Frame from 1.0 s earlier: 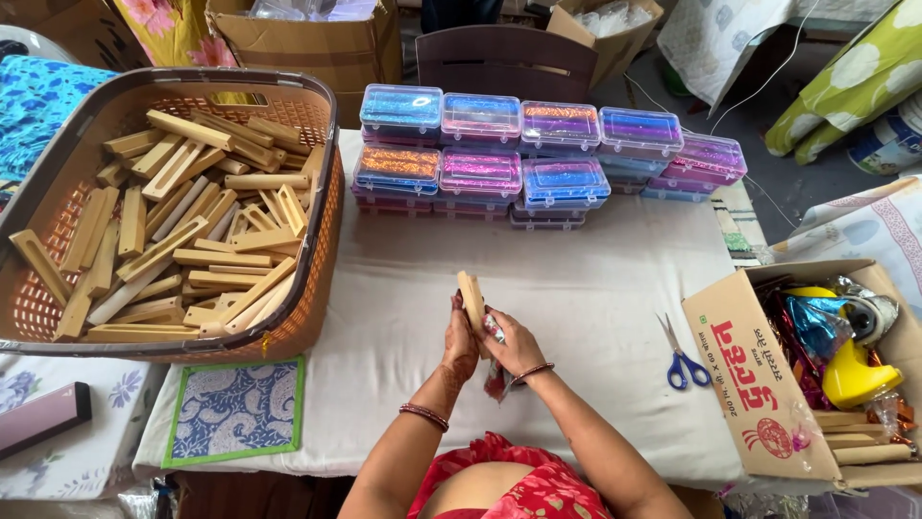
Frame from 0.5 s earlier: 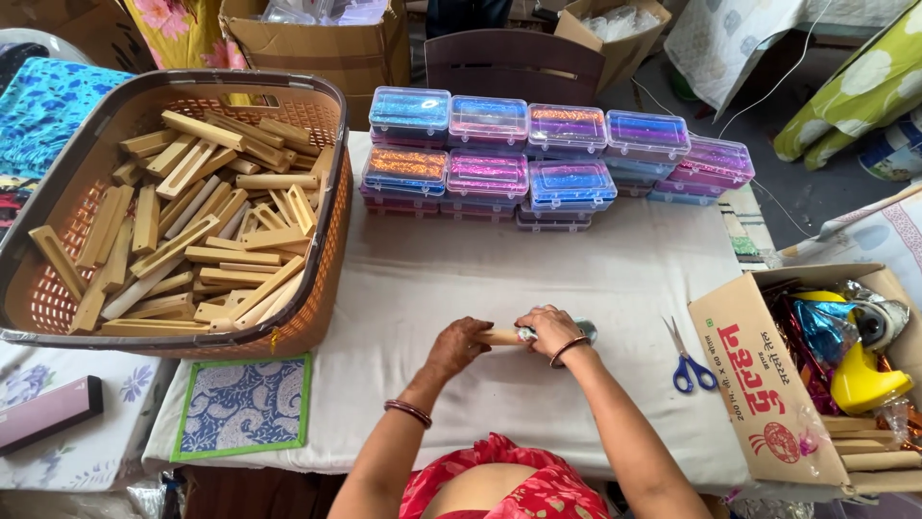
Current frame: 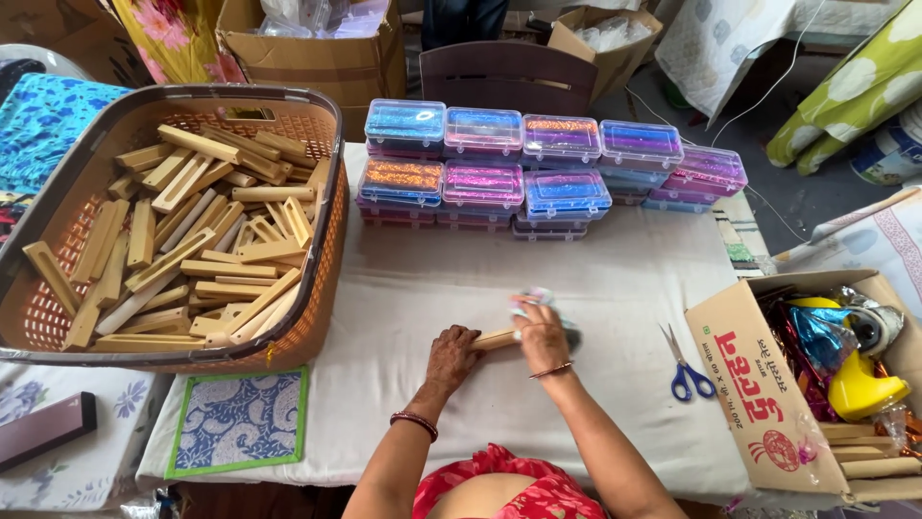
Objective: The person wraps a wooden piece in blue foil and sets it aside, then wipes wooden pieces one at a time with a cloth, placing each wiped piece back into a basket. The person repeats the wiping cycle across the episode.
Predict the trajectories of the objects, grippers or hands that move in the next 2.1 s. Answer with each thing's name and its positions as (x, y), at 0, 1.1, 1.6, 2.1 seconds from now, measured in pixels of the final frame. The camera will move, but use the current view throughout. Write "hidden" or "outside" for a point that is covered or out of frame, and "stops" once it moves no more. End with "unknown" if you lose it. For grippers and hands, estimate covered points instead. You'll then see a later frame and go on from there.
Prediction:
small patterned wiping cloth: (545, 313) (532, 308) (523, 315) (515, 315)

